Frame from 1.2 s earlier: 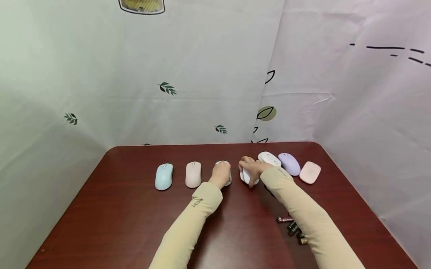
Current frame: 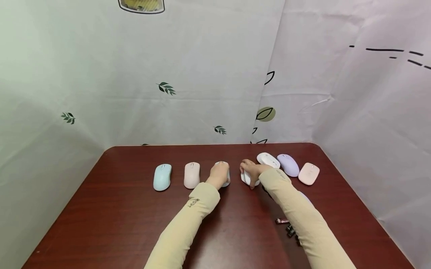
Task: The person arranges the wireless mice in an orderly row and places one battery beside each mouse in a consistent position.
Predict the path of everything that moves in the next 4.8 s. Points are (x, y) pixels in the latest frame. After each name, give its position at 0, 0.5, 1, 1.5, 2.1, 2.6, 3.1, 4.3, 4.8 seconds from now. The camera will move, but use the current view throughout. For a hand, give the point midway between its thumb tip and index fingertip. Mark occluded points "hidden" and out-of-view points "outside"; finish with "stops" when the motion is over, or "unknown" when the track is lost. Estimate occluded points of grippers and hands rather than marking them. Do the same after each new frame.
large lavender mouse: (306, 199) (306, 199) (306, 199) (306, 199) (306, 199) (306, 199) (304, 205) (300, 204) (278, 193)
left hand: (225, 177) (226, 175) (227, 174) (216, 169) (189, 172) (169, 178) (157, 178) (153, 181) (154, 182)
right hand: (246, 182) (244, 181) (245, 167) (267, 167) (282, 185) (293, 202) (295, 206) (291, 200) (269, 189)

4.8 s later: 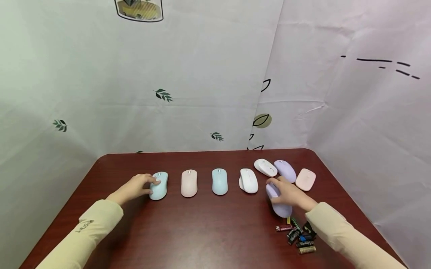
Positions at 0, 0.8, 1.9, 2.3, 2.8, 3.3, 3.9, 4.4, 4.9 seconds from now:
large lavender mouse: (279, 200) (218, 209) (147, 230) (143, 238) (145, 241) (145, 239) (154, 238) stops
right hand: (268, 196) (205, 203) (133, 224) (128, 230) (133, 227) (131, 227) (146, 222) (173, 227) (201, 226)

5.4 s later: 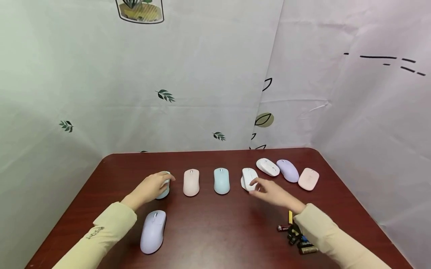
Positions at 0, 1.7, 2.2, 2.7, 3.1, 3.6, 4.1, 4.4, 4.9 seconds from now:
white oval mouse: (268, 167) (262, 164) (261, 164) (260, 165) (260, 166) (260, 165) (261, 158) (253, 156) (233, 161)
left hand: (166, 185) (190, 182) stops
right hand: (248, 193) (263, 159) (262, 160) unknown

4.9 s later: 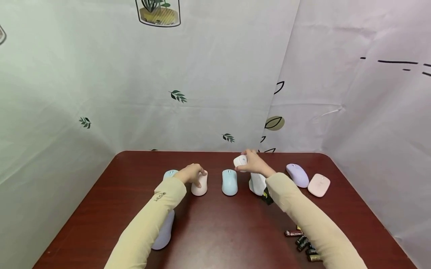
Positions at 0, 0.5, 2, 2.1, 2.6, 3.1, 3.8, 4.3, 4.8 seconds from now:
white oval mouse: (242, 162) (226, 177) (203, 202) (202, 204) (198, 213) (196, 221) stops
left hand: (200, 182) (199, 182) (173, 212) (170, 215) (163, 228) stops
right hand: (237, 163) (220, 177) (197, 207) (195, 209) (192, 219) (191, 228) (191, 231) stops

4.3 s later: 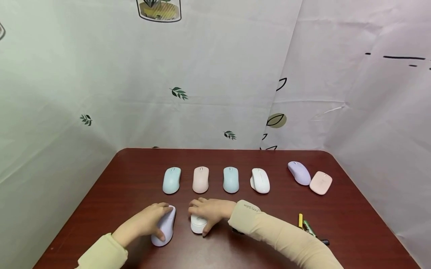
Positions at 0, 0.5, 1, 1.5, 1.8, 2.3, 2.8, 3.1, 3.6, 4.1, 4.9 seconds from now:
left hand: (163, 227) (163, 227) (164, 225) (187, 213) (195, 209) (204, 215) (204, 222) stops
right hand: (192, 230) (191, 229) (196, 225) (211, 210) (226, 200) (259, 188) (285, 174) (295, 167) (294, 164) (290, 167) (291, 162)

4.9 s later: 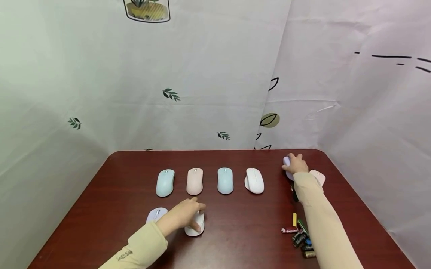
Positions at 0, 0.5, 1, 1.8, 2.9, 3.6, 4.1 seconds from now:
lavender mouse: (289, 167) (282, 163) (264, 163) (243, 183) (230, 212) (229, 218) (230, 218)
right hand: (285, 161) (276, 154) (258, 153) (233, 174) (216, 205) (216, 209) (215, 209)

